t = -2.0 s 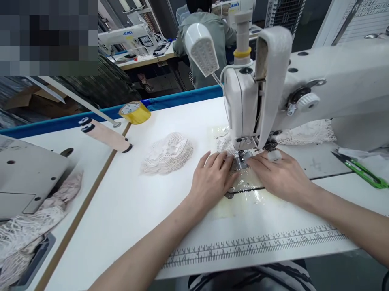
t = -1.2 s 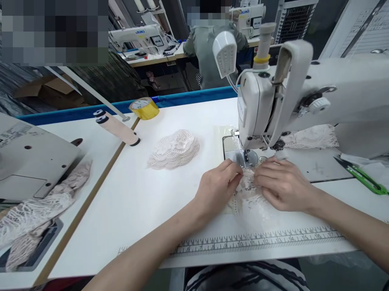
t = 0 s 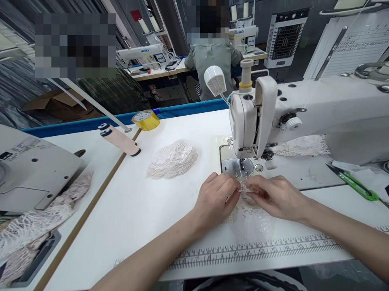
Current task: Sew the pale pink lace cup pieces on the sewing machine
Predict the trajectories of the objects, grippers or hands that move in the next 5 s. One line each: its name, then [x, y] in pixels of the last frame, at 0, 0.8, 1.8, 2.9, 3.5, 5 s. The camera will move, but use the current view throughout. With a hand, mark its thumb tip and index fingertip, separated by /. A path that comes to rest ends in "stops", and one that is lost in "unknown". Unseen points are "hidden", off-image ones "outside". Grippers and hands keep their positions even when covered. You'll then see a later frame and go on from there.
pale pink lace cup piece: [249, 212] [249, 213] [251, 212] [259, 204] [260, 193] [257, 184]
left hand: [236, 188]/[239, 191] [236, 189]/[240, 193] [240, 189]/[249, 184] [246, 189]/[248, 186] [247, 193]/[250, 180] [248, 192]/[249, 178]
right hand: [253, 194]/[246, 188] [254, 194]/[247, 190] [259, 197]/[254, 201] [252, 174]/[249, 177] [253, 176]/[249, 167] [254, 172]/[246, 162]

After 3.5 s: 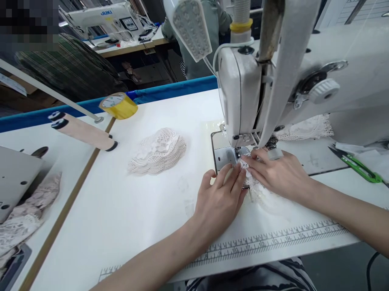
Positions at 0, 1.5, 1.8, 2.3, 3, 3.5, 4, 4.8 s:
pale pink lace cup piece: [258, 184] [255, 175] [255, 175] [254, 169] [247, 155] [248, 159] [248, 159] [245, 161]
left hand: [245, 186]/[248, 172] [246, 185]/[246, 169] [247, 185]/[246, 168] [246, 179]/[244, 165] [235, 159]/[241, 165] [244, 186]/[247, 175] [243, 182]/[244, 173] [240, 176]/[241, 168]
right hand: [251, 166]/[245, 157] [251, 162]/[242, 150] [251, 161]/[242, 150] [254, 163]/[246, 158] [251, 165]/[246, 160] [253, 172]/[248, 174] [253, 168]/[245, 170] [249, 170]/[244, 164]

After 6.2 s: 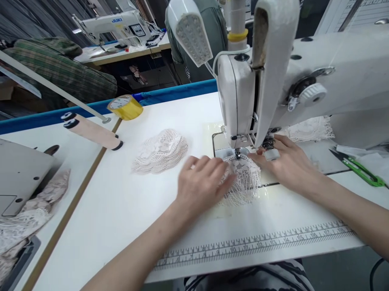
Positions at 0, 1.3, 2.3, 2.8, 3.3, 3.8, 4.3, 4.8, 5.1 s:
pale pink lace cup piece: [243, 178] [219, 156] [229, 165] [236, 162] [236, 172] [229, 159] [228, 157] stops
left hand: [235, 175]/[228, 169] [242, 182]/[242, 164] [235, 176]/[237, 164] [238, 160]/[237, 160] [235, 171]/[242, 166] [234, 181]/[242, 170] [234, 175]/[241, 166] [236, 178]/[241, 170] [234, 174]/[240, 166]
right hand: [274, 154]/[265, 164] [264, 169]/[246, 172] [251, 162]/[246, 167] [245, 156]/[245, 157] [246, 170]/[243, 172] [250, 176]/[244, 177] [249, 174]/[243, 172] [250, 173]/[242, 169] [251, 169]/[242, 164]

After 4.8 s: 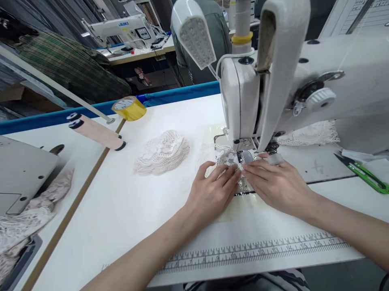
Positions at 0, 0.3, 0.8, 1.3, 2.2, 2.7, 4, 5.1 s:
pale pink lace cup piece: [231, 160] [230, 158] [231, 159] [232, 155] [226, 152] [224, 159] [168, 148] [160, 150]
left hand: [238, 182]/[243, 173] [236, 178]/[242, 169] [238, 183]/[242, 174] [238, 178]/[241, 169] [218, 166]/[221, 166] [214, 176]/[215, 182] [142, 140]/[150, 138] [224, 193]/[232, 194]
right hand: [253, 177]/[244, 172] [254, 173]/[244, 167] [262, 169]/[245, 169] [260, 167]/[245, 164] [255, 175]/[239, 167] [236, 171]/[227, 172] [180, 137]/[175, 134] [287, 135]/[288, 132]

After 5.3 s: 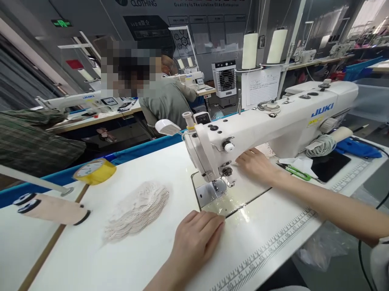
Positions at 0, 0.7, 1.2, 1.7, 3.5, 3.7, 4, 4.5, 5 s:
pale pink lace cup piece: hidden hidden hidden hidden [246, 162] [245, 172] [243, 199] [236, 279] [220, 249]
left hand: [219, 224]/[228, 221] [215, 227]/[219, 226] [216, 230]/[219, 229] [216, 231]/[216, 230] [214, 227]/[219, 225] [217, 229]/[219, 227] [227, 241]/[221, 207] [225, 226]/[219, 237] [208, 221]/[207, 224]
right hand: [241, 163]/[241, 165] [256, 168]/[247, 164] [250, 172]/[241, 169] [252, 168]/[246, 169] [246, 157]/[249, 160] unknown

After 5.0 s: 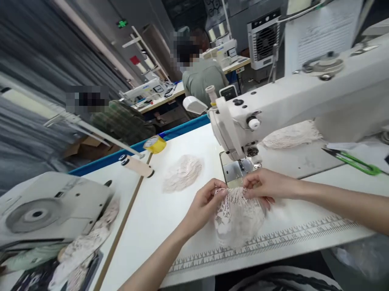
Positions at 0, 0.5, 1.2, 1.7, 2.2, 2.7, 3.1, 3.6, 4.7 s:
pale pink lace cup piece: [238, 215] [240, 203] [235, 205] [239, 214] [251, 201] [249, 197] [252, 188] [252, 185] [253, 182]
left hand: [229, 191]/[228, 193] [235, 187]/[232, 190] [233, 188]/[232, 192] [241, 196]/[245, 197] [241, 187]/[243, 176] [245, 192]/[246, 188] [252, 196]/[247, 180] [250, 190]/[245, 176] [249, 186]/[245, 172]
right hand: [241, 198]/[244, 196] [245, 187]/[242, 185] [247, 189]/[241, 191] [251, 195]/[248, 199] [247, 175]/[247, 179] [248, 176]/[243, 178] [254, 171]/[245, 170] [254, 174]/[247, 166] [256, 170]/[246, 164]

